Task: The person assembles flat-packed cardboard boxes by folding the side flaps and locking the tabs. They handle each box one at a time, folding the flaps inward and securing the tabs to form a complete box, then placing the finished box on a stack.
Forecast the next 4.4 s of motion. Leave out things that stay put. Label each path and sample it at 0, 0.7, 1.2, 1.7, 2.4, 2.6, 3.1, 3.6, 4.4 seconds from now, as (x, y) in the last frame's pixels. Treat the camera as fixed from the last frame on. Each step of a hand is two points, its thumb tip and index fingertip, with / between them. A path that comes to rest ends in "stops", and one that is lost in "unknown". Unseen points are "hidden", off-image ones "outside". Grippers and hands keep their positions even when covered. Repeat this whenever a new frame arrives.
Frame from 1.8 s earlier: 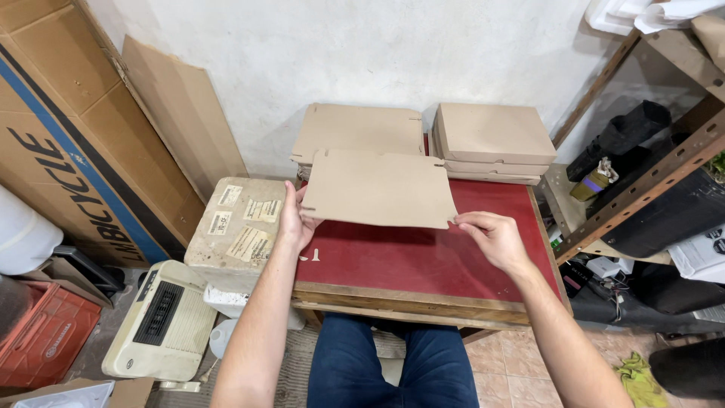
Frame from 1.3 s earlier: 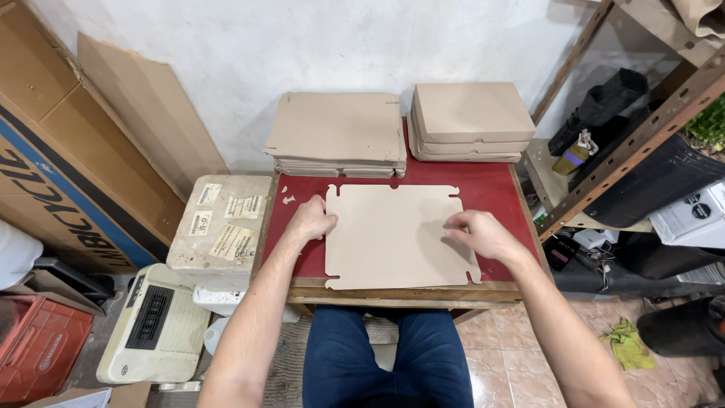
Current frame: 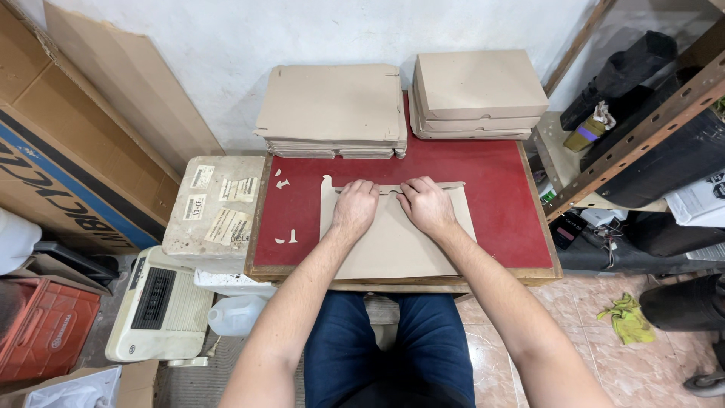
brown cardboard box blank: (395, 231) (397, 232) (391, 252) (387, 248) (408, 257) (408, 257) (409, 264) (408, 263) (415, 235)
left hand: (374, 195)/(376, 189) (375, 201)/(357, 182) (385, 197)/(382, 195) (356, 188)/(354, 180) (379, 209)/(382, 181) (378, 201)/(381, 180) (373, 199)/(373, 199) (370, 203)/(373, 197) (352, 208)/(354, 190)
right hand: (401, 196)/(401, 187) (416, 201)/(434, 182) (411, 188)/(413, 181) (403, 215)/(407, 180) (407, 210)/(402, 177) (407, 200)/(405, 181) (422, 201)/(416, 196) (435, 202)/(430, 197) (426, 217)/(428, 185)

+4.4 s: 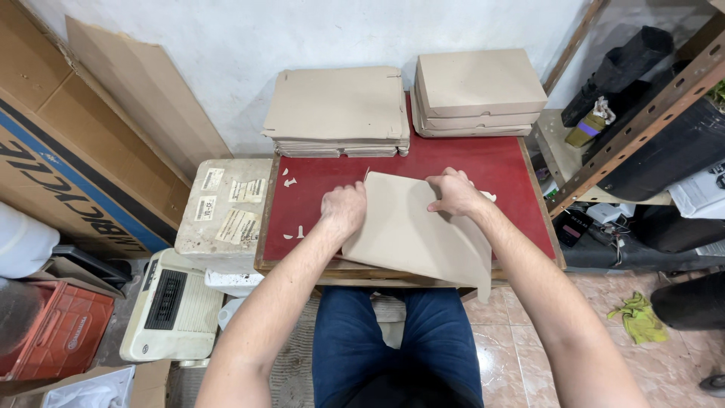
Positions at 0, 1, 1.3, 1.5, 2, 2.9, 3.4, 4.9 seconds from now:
brown cardboard box blank: (417, 229) (403, 237) (407, 240) (409, 240) (406, 243) (400, 242) (401, 244) (404, 249)
left hand: (354, 204)/(356, 186) (374, 198)/(373, 198) (365, 204)/(367, 203) (365, 211)/(368, 200) (374, 203)/(376, 201) (392, 206)/(397, 196) (395, 193)/(397, 193) (382, 203)/(383, 181)
right hand: (427, 211)/(429, 180) (413, 196)/(415, 198) (426, 201)/(418, 195) (435, 200)/(416, 195) (417, 202)/(412, 192) (402, 197)/(399, 195) (402, 197)/(398, 193) (408, 215)/(409, 179)

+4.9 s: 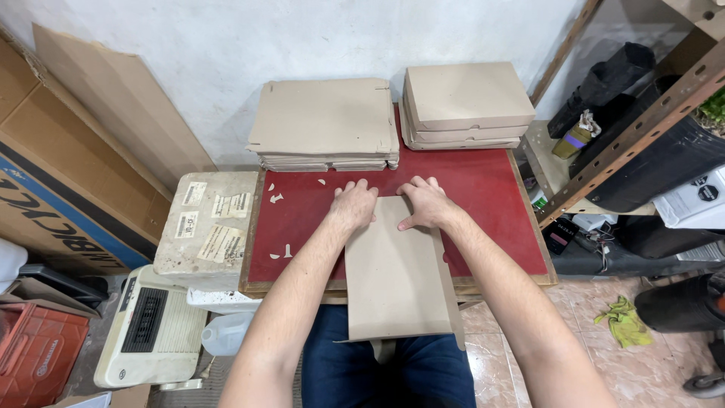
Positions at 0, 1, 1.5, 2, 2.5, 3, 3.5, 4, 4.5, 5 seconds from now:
brown cardboard box blank: (397, 266) (395, 271) (400, 274) (415, 260) (416, 244) stops
left hand: (373, 219)/(374, 196) (368, 212)/(369, 211) (367, 224)/(365, 224) (366, 233)/(354, 224) (347, 209)/(347, 200) (345, 208)/(349, 201) (345, 208)/(350, 203) (341, 206)/(350, 204) (338, 208)/(344, 205) (340, 207)/(348, 210)
right hand: (400, 232)/(400, 195) (407, 209)/(407, 209) (417, 219)/(409, 212) (411, 210)/(405, 200) (374, 206)/(373, 196) (360, 202)/(368, 203) (362, 207)/(366, 206) stops

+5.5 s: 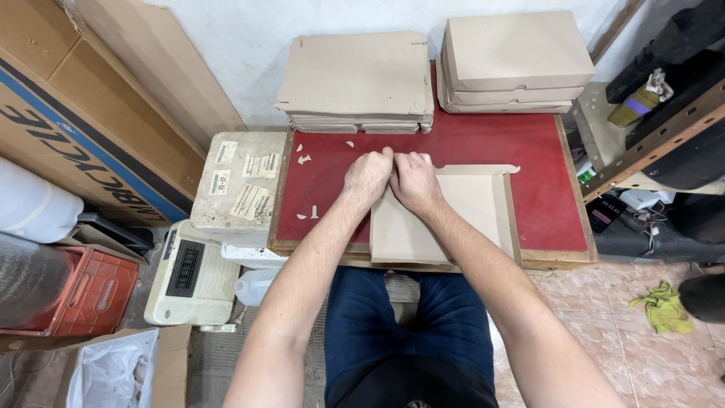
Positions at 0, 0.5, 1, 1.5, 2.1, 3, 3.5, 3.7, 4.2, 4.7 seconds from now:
brown cardboard box blank: (443, 215) (442, 215) (429, 217) (425, 222) (431, 216) (431, 216) (432, 215) (432, 217) (444, 229) (444, 235)
left hand: (381, 170)/(382, 161) (373, 172)/(382, 167) (389, 175)/(397, 169) (414, 191)/(413, 172) (407, 186)/(411, 182) (411, 190)/(411, 183) (411, 192)/(410, 187) (413, 193)/(410, 189) (359, 160)/(356, 154) (392, 179)/(392, 163)
right hand: (396, 170)/(392, 161) (396, 172)/(391, 164) (450, 173)/(449, 173) (446, 177)/(446, 176) (471, 178)/(477, 161) (481, 186)/(494, 159) (482, 186)/(494, 159) (482, 185)/(492, 159) (475, 169)/(477, 143) (411, 173)/(412, 172)

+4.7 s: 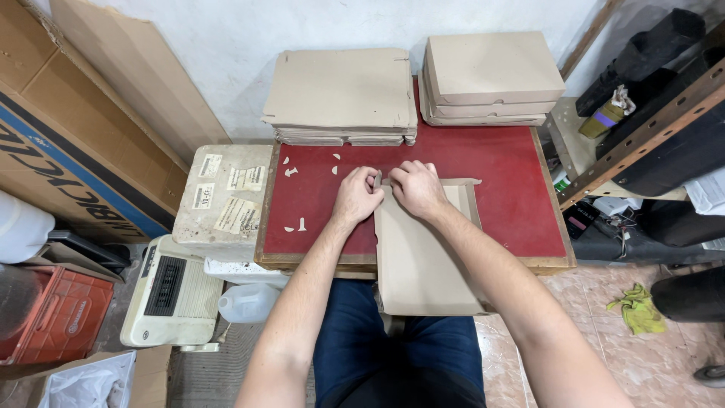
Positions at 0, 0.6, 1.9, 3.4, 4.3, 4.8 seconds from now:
brown cardboard box blank: (428, 245) (423, 245) (424, 245) (444, 228) stops
left hand: (377, 191)/(376, 175) (370, 186)/(375, 179) (376, 180)/(382, 175) (373, 197)/(369, 180) (367, 193)/(370, 189) (368, 196)/(379, 193)

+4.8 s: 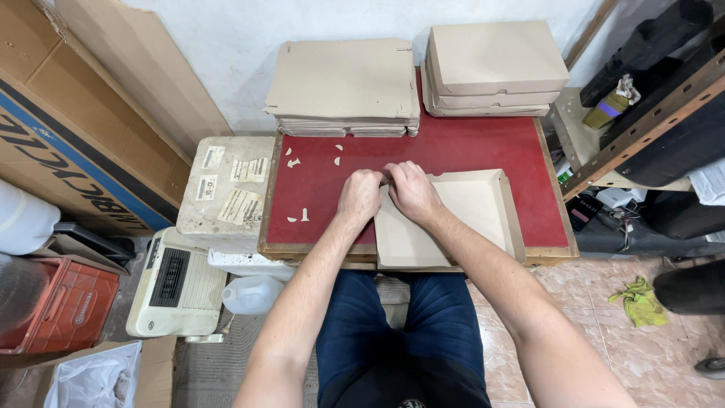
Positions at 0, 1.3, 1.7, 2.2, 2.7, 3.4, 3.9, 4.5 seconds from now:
brown cardboard box blank: (447, 221) (443, 221) (433, 202) (430, 225) stops
left hand: (371, 187)/(383, 184) (377, 187)/(376, 186) (370, 218)/(362, 210) (377, 175)/(374, 165) (373, 177)/(376, 175) (364, 175)/(366, 173) (361, 172)/(362, 171) (368, 173)/(373, 175)
right hand: (393, 183)/(387, 169) (392, 187)/(392, 179) (452, 167)/(459, 143) (408, 170)/(405, 165) (386, 176)/(386, 171) stops

